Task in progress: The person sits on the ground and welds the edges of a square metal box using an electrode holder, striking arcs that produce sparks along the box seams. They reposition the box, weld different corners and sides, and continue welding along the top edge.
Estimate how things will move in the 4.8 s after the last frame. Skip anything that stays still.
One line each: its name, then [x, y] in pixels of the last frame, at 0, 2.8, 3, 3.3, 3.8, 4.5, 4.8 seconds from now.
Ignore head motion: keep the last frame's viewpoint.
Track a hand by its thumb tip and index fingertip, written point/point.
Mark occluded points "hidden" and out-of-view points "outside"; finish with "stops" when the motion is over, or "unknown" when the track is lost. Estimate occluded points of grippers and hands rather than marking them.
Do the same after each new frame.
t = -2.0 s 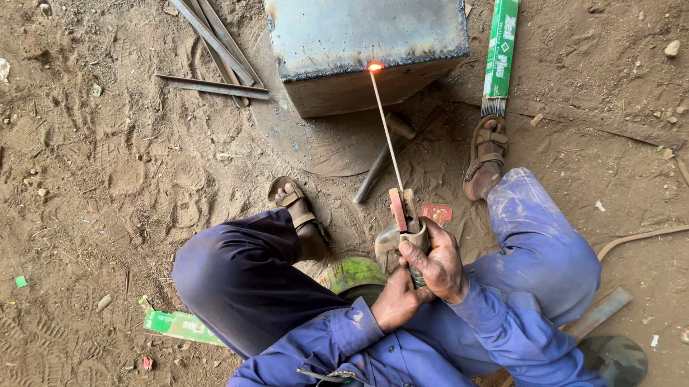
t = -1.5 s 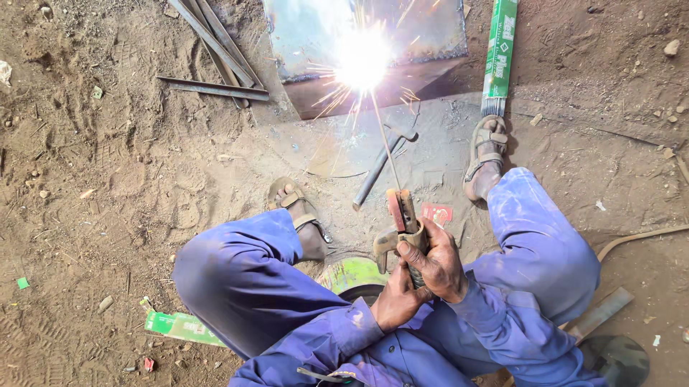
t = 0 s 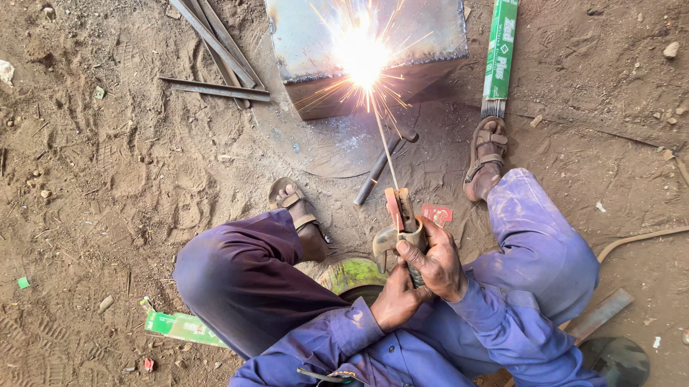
electrode holder with welding rod: [407, 233] [528, 129] [534, 157] [551, 135] [554, 217] [525, 213] [506, 211]
right hand: [399, 245]/[399, 233] [514, 88]/[525, 61] [529, 111]/[515, 90] [516, 132]/[535, 113] [525, 205]/[533, 193] [547, 174]/[539, 173] [553, 163]/[534, 147]

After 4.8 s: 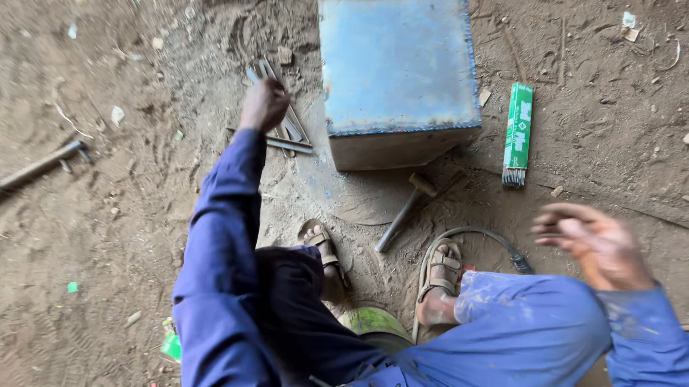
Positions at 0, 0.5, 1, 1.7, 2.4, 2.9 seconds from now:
square metal box: [398, 81] [398, 81] [390, 64] [372, 53] [409, 58] [371, 129]
left hand: [305, 85]/[292, 77] [310, 36]/[310, 10] [316, 25]/outside [294, 78]/[289, 70] [357, 164]/[339, 143] [349, 221]/[352, 198]
right hand: [564, 220]/[546, 206] [402, 177]/[412, 165] [380, 160]/[401, 131] [424, 130]/[432, 100] [443, 133]/[455, 143] [464, 173]/[471, 150]

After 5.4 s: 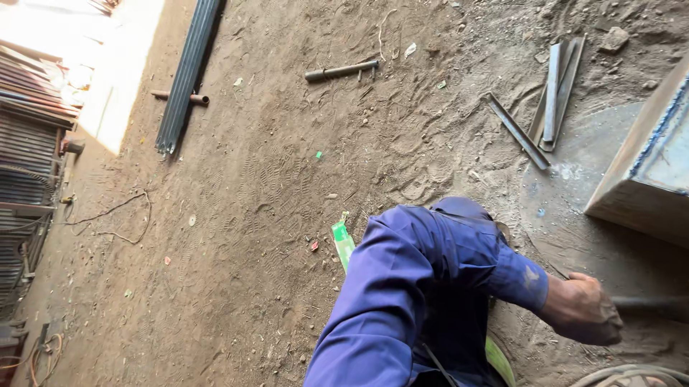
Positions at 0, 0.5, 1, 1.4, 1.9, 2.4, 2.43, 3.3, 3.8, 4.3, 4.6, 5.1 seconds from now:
left hand: [603, 340]/[601, 326] [593, 340]/[596, 333] [532, 287]/[576, 292] [486, 266]/[533, 268] [505, 257]/[557, 260] [542, 293]/[573, 291] [547, 293]/[574, 293] [597, 332]/[598, 328] outside outside outside outside/[673, 384]

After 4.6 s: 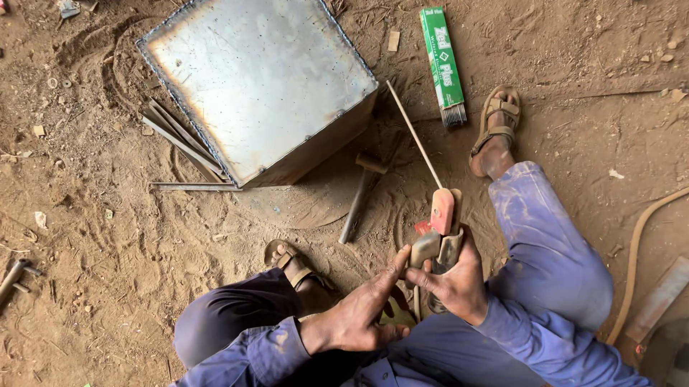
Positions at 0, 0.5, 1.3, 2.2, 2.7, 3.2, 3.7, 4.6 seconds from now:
electrode holder with welding rod: [442, 245] [433, 238] stops
left hand: [405, 333]/[403, 245] [399, 332]/[391, 241] [397, 331]/[389, 239] [396, 330]/[393, 240] [396, 331]/[389, 240] stops
right hand: [412, 272]/[432, 234] [401, 269]/[424, 227] [398, 268]/[417, 227] [399, 270]/[419, 233] [398, 268]/[419, 228] [395, 267]/[422, 228] [393, 270]/[416, 233] [396, 268]/[417, 234]

